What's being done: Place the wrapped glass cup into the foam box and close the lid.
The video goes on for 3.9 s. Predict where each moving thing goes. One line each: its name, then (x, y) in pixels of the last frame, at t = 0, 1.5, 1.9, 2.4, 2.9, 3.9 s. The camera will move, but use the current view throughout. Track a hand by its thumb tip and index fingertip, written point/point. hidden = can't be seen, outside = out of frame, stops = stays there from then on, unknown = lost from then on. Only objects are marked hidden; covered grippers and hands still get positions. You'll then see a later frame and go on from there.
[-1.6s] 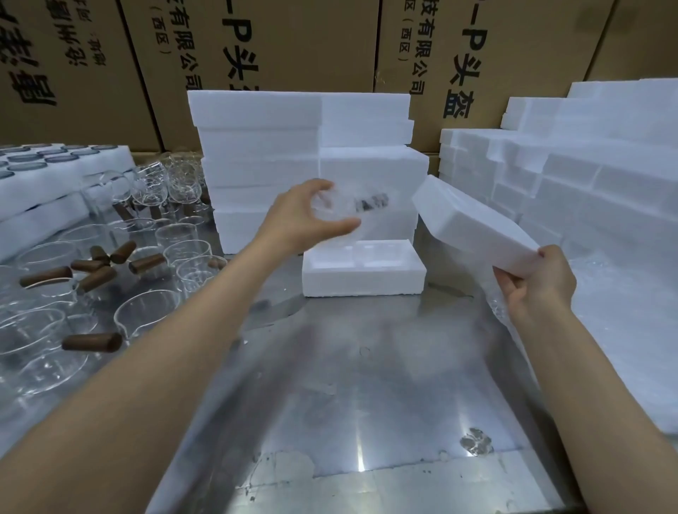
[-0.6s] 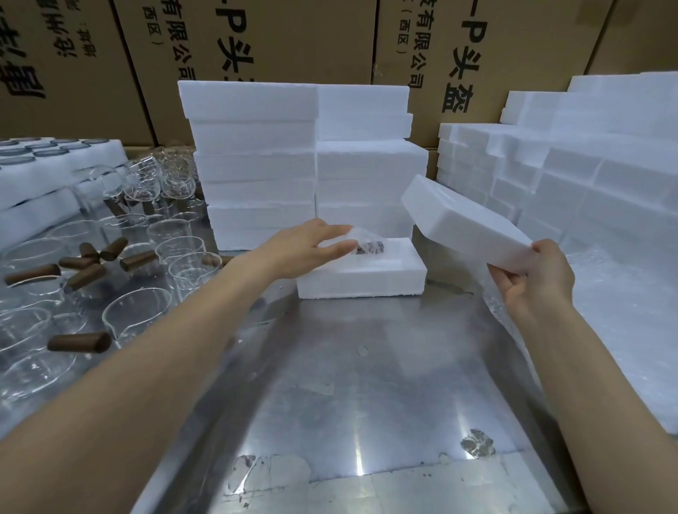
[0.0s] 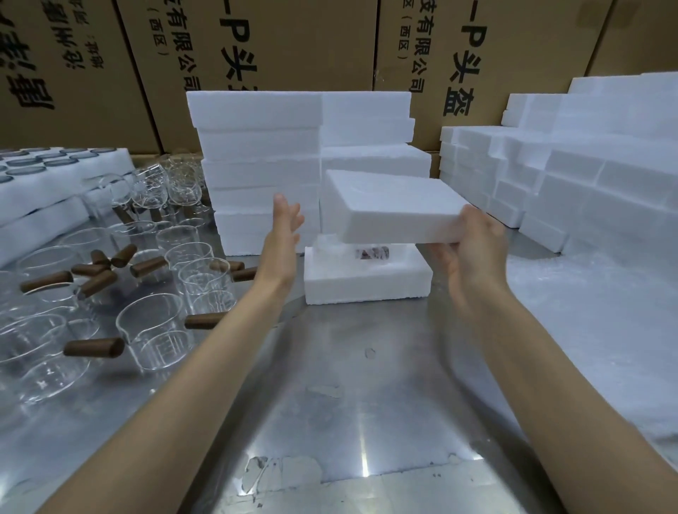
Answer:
white foam box base: (368, 278) (371, 288) (484, 223) (498, 258) (473, 257) (445, 219)
white foam box lid: (395, 207) (368, 247) (474, 182) (494, 225) (479, 221) (456, 193)
left hand: (276, 197)/(296, 198) (320, 232)/(322, 246) (406, 178)/(426, 178) (478, 251)/(458, 242) (463, 263)/(457, 248) (419, 261)/(421, 245)
right hand: (461, 213)/(456, 204) (420, 237)/(424, 226) (548, 143)/(545, 130) (547, 220)/(544, 214) (475, 248)/(485, 195) (460, 210)/(462, 182)

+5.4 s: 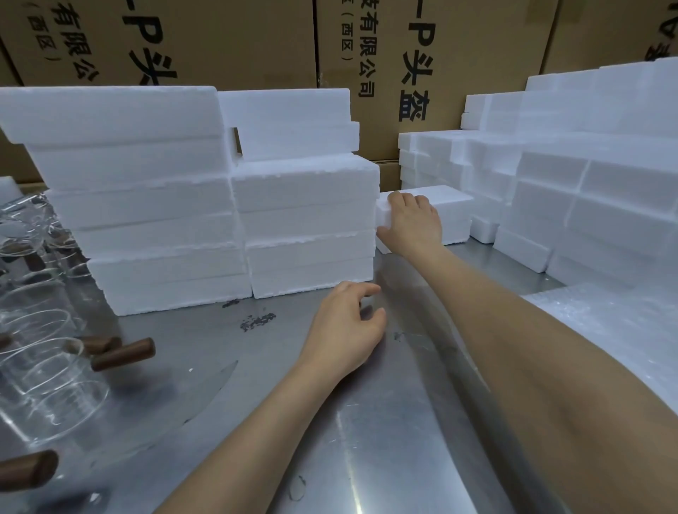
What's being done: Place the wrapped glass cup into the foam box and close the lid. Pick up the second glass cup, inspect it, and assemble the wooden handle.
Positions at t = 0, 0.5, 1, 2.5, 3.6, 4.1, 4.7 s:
white foam box base: (447, 231) (452, 229) (429, 252) stops
glass cup with wooden handle: (52, 390) (52, 390) (52, 390) (251, 345) (240, 350) (280, 339) (276, 337)
left hand: (378, 303)/(381, 279) (377, 304)/(384, 282) (370, 340)/(379, 319) (225, 363)/(283, 300) (284, 323)/(242, 312) (228, 337)/(263, 297) (300, 398)/(269, 302)
right hand: (383, 222)/(393, 195) (375, 222)/(393, 188) (393, 229)/(416, 208) (289, 286)/(263, 328) (306, 284)/(301, 344) (341, 274)/(334, 329) (345, 280)/(335, 332)

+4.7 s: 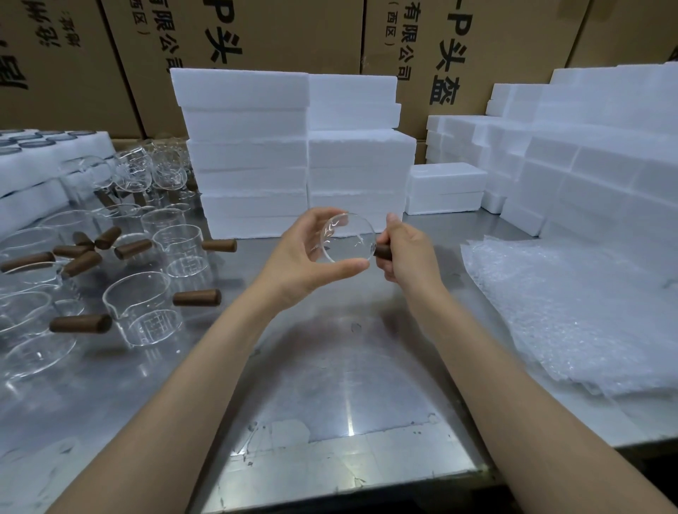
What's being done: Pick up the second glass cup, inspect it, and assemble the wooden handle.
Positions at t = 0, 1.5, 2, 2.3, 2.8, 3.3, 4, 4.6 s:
glass cup with wooden handle: (349, 240) (343, 244) (343, 248) (350, 256) (358, 248) (345, 244) stops
left hand: (368, 266)/(348, 217) (379, 239)/(352, 199) (353, 223)/(361, 210) (347, 249)/(359, 220) (361, 270)/(362, 209) (385, 256)/(346, 217) (359, 228)/(351, 239) (356, 245)/(351, 223)
right hand: (391, 213)/(384, 242) (378, 225)/(370, 268) (377, 235)/(372, 269) (380, 242)/(379, 269) (374, 258)/(385, 269) (378, 245)/(373, 274) (368, 213)/(370, 248) (371, 225)/(377, 265)

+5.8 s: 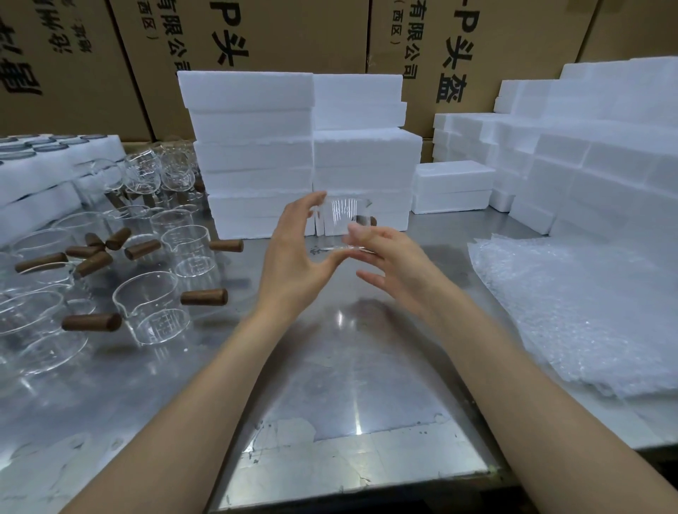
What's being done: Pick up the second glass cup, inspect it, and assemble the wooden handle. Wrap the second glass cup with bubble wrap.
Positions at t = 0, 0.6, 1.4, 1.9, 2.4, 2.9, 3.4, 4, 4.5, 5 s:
glass cup with wooden handle: (344, 221) (353, 228) (363, 221) (337, 222) (358, 224) (353, 247) (349, 263) (348, 263) hidden hidden
bubble wrap sheet: (578, 307) (578, 307) (578, 307) (578, 307) (578, 307) (578, 307) (578, 307) (578, 307) (416, 263) (328, 260)
left hand: (355, 245)/(323, 191) (349, 252)/(328, 207) (364, 247)/(340, 207) (339, 247)/(322, 200) (360, 255)/(332, 187) (354, 252)/(341, 232) (355, 274)/(339, 240) (357, 260)/(331, 220) (337, 210)/(367, 228) (246, 215)/(234, 204)
right hand: (348, 224)/(350, 234) (342, 225)/(357, 226) (378, 213)/(338, 230) (365, 207)/(359, 206) (395, 208)/(364, 214) (379, 226)/(364, 234) (389, 244)/(385, 249) (479, 242)/(477, 225) (333, 240)/(322, 200) (404, 226)/(424, 223)

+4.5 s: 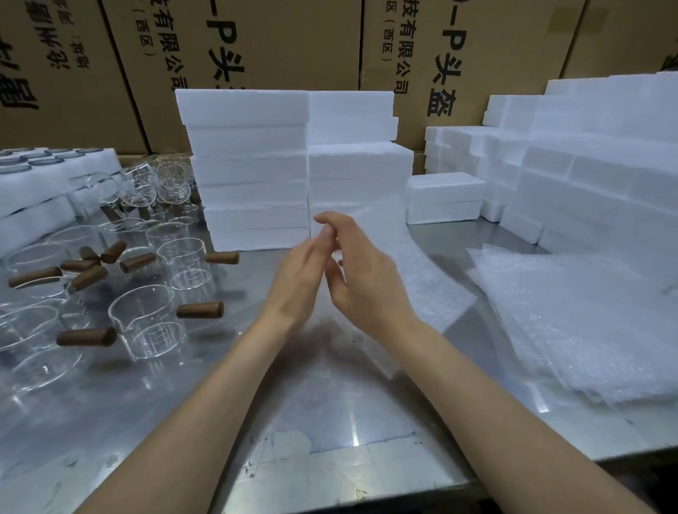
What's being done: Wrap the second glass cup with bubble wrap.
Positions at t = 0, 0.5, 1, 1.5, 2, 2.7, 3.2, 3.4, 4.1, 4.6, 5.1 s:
glass cup with wooden handle: hidden hidden hidden (339, 278) (334, 271) (421, 235) (434, 225) (415, 225) (334, 259) (321, 256) (334, 254)
bubble wrap sheet: (408, 276) (323, 272) (346, 277) (328, 238) (334, 237) (358, 233) (355, 278) (360, 281) (337, 263) (327, 270) (347, 264)
left hand: (331, 223)/(361, 241) (242, 228)/(230, 217) (380, 297)/(357, 262) (310, 232)/(310, 223) (305, 249)/(312, 224) (290, 238)/(314, 204) (318, 298)/(353, 288) (344, 295)/(339, 288) (315, 233)/(316, 234) (338, 220)/(342, 216) (266, 192)/(253, 169)
right hand: (328, 252)/(317, 213) (397, 238)/(417, 235) (398, 243)/(405, 232) (381, 240)/(375, 247) (370, 238)/(366, 258) (456, 235)/(447, 247) (475, 242)/(455, 239) (458, 224)/(442, 232) (372, 216)/(375, 234) (327, 245)/(343, 243) (367, 262)/(370, 243)

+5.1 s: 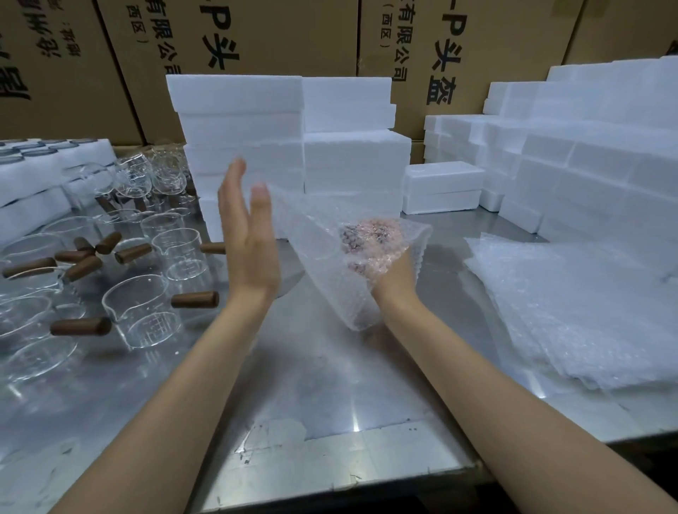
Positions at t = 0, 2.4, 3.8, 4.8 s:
glass cup with wooden handle: (331, 244) (342, 255) (338, 267) (332, 279)
bubble wrap sheet: (341, 252) (372, 259) (341, 216) (328, 238)
left hand: (259, 180)/(246, 156) (355, 276)/(344, 228) (355, 292)/(351, 278) (349, 258)/(353, 246)
right hand: (363, 252)/(367, 233) (376, 235)/(373, 242) (391, 201)/(389, 207) (350, 253)/(342, 260)

